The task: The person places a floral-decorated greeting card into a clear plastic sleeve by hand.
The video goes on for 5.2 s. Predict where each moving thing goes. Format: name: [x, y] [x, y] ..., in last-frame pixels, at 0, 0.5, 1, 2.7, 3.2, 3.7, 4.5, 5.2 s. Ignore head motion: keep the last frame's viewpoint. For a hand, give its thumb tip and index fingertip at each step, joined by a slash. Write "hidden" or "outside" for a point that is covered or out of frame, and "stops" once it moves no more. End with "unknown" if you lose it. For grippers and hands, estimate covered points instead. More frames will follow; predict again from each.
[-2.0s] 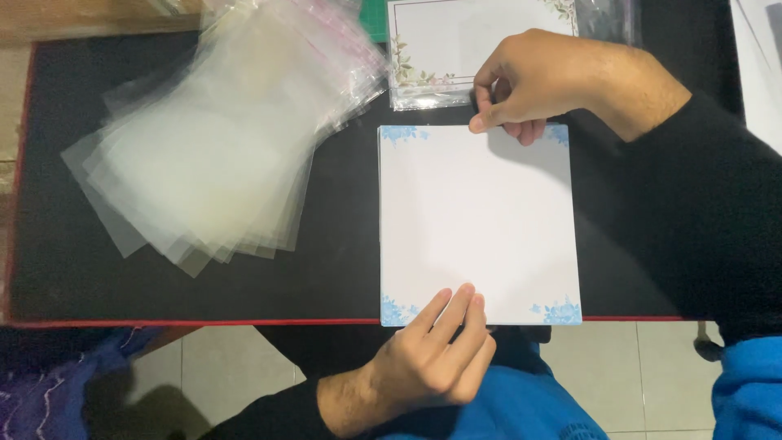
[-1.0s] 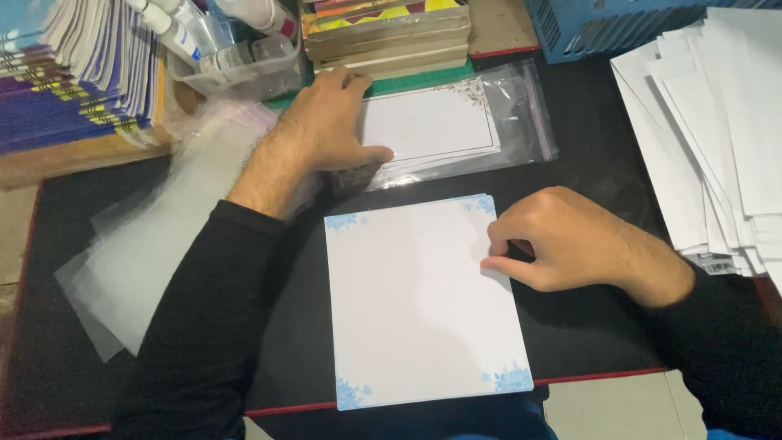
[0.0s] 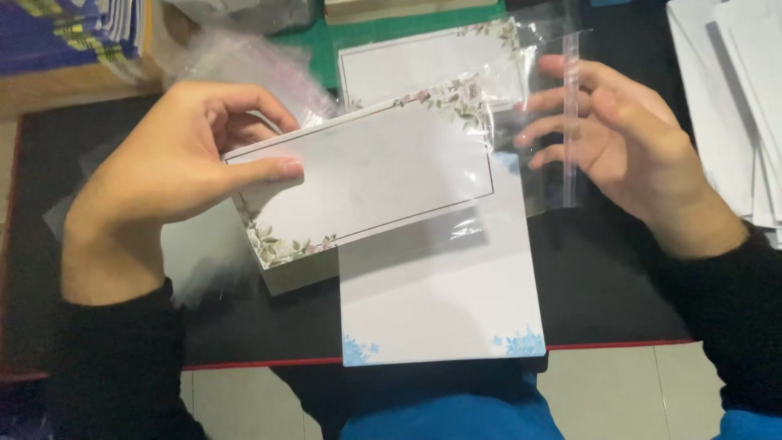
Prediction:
floral greeting card with blue inside corners: [364, 177] [359, 219] [365, 203] hidden hidden [444, 174] [442, 230] [464, 216]
clear plastic sleeve: [409, 171] [390, 221] [405, 203] [241, 167] [235, 160] hidden hidden hidden
left hand: [305, 176]/[300, 148] [302, 217]/[304, 194] [310, 210]/[307, 185] [148, 204]/[138, 205] [265, 205]/[229, 184] [362, 258]/[302, 137] [358, 312]/[367, 201] [379, 336]/[391, 216]
right hand: [592, 102]/[544, 65] [499, 162]/[492, 147] [500, 186]/[497, 169] unknown

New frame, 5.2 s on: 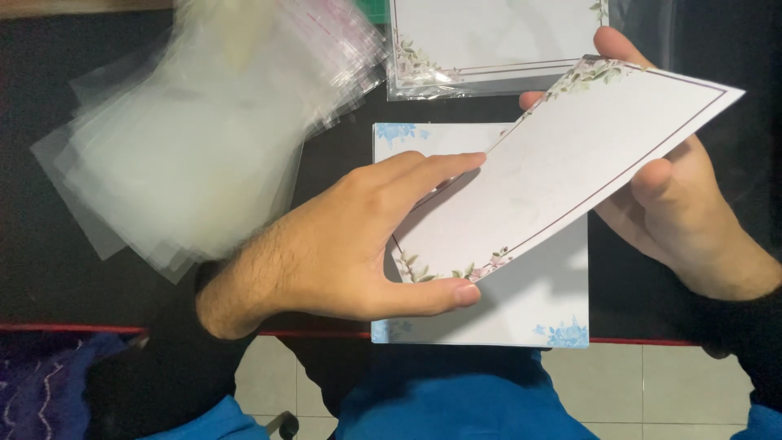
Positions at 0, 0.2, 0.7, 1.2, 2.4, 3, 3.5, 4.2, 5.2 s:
floral greeting card with blue inside corners: [556, 171] [554, 171] [560, 179] [549, 228] [516, 245] [487, 239] [484, 238] [478, 232] [477, 232]
left hand: [466, 299]/[479, 161] [468, 301]/[481, 164] [465, 315]/[487, 177] [495, 328]/[508, 165] [433, 250]/[452, 86] [412, 192]/[409, 142] [410, 190]/[416, 130] [408, 179]/[406, 115] [408, 181]/[425, 110]
right hand: [649, 180]/[601, 38] [648, 178]/[591, 42] [663, 166]/[585, 43] [643, 192]/[554, 73] [700, 185]/[654, 176] [568, 177]/[548, 154] [520, 361]/[462, 231] [514, 370]/[449, 231] [515, 364]/[451, 229]

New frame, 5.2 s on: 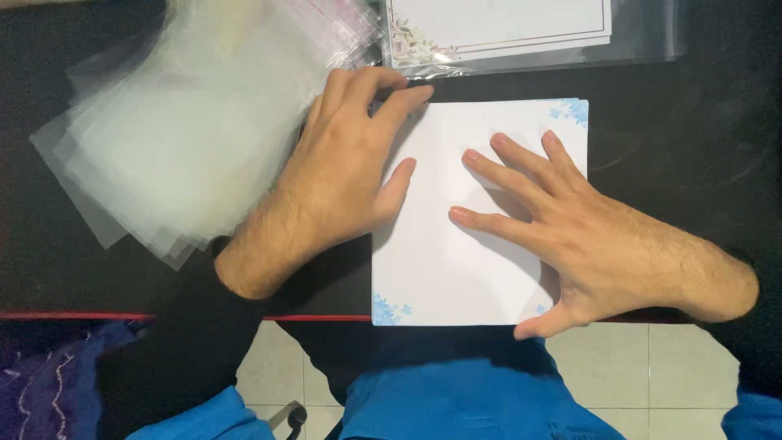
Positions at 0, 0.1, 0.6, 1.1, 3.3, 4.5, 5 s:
floral greeting card with blue inside corners: [479, 213] [479, 212] [478, 217] [480, 212] [502, 226] stops
floral greeting card with blue inside corners: [499, 16] [499, 16] [499, 16] [499, 16] [499, 16] outside outside
clear plastic sleeve: [530, 21] [530, 21] [530, 21] [530, 21] [530, 21] outside outside
left hand: [408, 163]/[424, 88] [425, 177]/[432, 124] [456, 273]/[458, 166] [486, 278]/[485, 282] [488, 312]/[479, 335] outside outside
right hand: [519, 346]/[452, 210] [516, 345]/[451, 211] [493, 293]/[476, 193] [487, 248]/[488, 199] unknown

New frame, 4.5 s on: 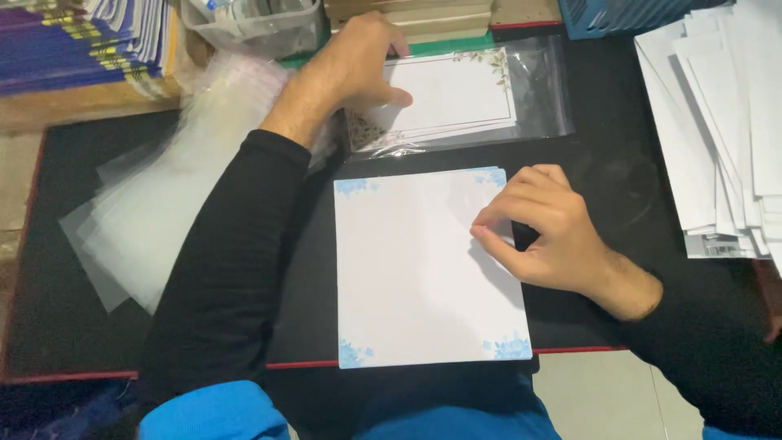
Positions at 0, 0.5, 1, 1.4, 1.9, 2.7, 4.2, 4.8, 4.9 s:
floral greeting card with blue inside corners: [429, 97] [429, 100] [431, 102] [432, 103] [439, 107] [419, 168] [378, 202] [383, 208] [380, 212]
clear plastic sleeve: [457, 97] [458, 99] [457, 103] [457, 103] [465, 106] [445, 165] [414, 194] [420, 197] [416, 200]
left hand: [408, 103]/[402, 57] [402, 58]/[404, 52] [397, 52]/[400, 61] [427, 71]/[411, 62] [419, 65]/[423, 71] [388, 118]/[407, 98] [366, 199]/[376, 167] [368, 211]/[384, 186] [369, 208]/[383, 187]
right hand: [473, 226]/[482, 232] [497, 185]/[500, 193] [522, 153]/[524, 162] [540, 131]/[544, 142] [563, 126]/[561, 132] [570, 153]/[550, 108] [527, 178]/[528, 160] [537, 176]/[534, 139] [539, 181]/[530, 146]

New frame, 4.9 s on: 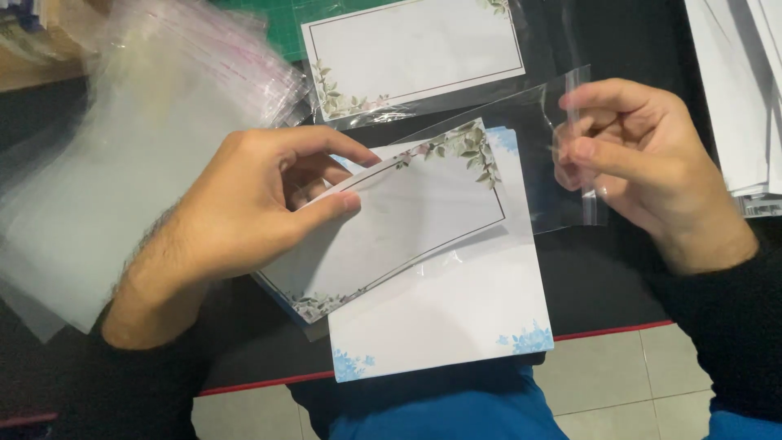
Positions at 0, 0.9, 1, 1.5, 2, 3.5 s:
floral greeting card with blue inside corners: [379, 219] [377, 229] [380, 230] [375, 228] [377, 233] [409, 233]
clear plastic sleeve: [431, 202] [423, 210] [423, 210] [425, 208] [425, 210] [441, 218]
left hand: [358, 201]/[374, 170] [360, 206]/[376, 172] [363, 212]/[379, 174] [359, 209]/[377, 168] [359, 210]/[378, 169] [378, 228]/[401, 179]
right hand: [575, 151]/[562, 105] [553, 144]/[559, 137] [547, 142]/[556, 136] [568, 137]/[572, 133] [581, 141]/[579, 133] [541, 191]/[531, 186]

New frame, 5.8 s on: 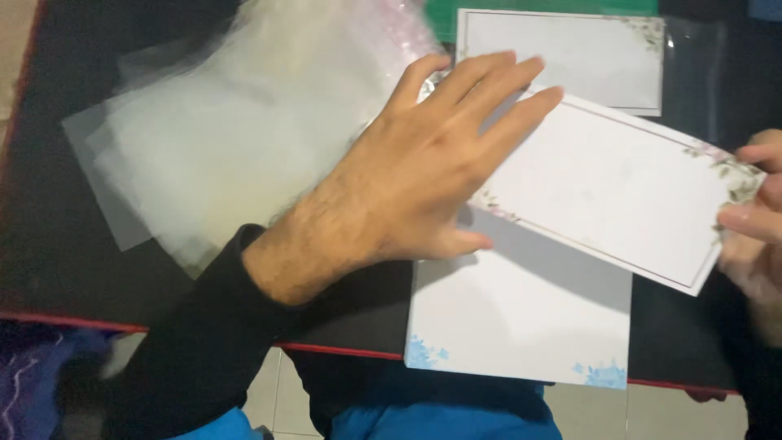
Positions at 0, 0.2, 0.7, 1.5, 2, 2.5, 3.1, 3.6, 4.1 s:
floral greeting card with blue inside corners: [611, 186] [602, 220] [641, 283] [578, 239] [570, 250] [549, 274] [540, 269] [544, 267] [536, 265]
left hand: [489, 241]/[550, 93] [480, 244]/[557, 125] [566, 175]/[627, 182] [446, 99]/[498, 110] [523, 163]/[523, 110] [492, 189]/[501, 155] [477, 183]/[481, 149] [472, 180]/[481, 149] [469, 178]/[478, 147]
right hand: [712, 226]/[739, 165] [709, 244]/[721, 200] [683, 263]/[640, 220] [691, 261]/[687, 235] [673, 304]/[668, 267] [596, 358]/[635, 285] [562, 406]/[613, 269] [559, 426]/[590, 279] [562, 404]/[555, 282]

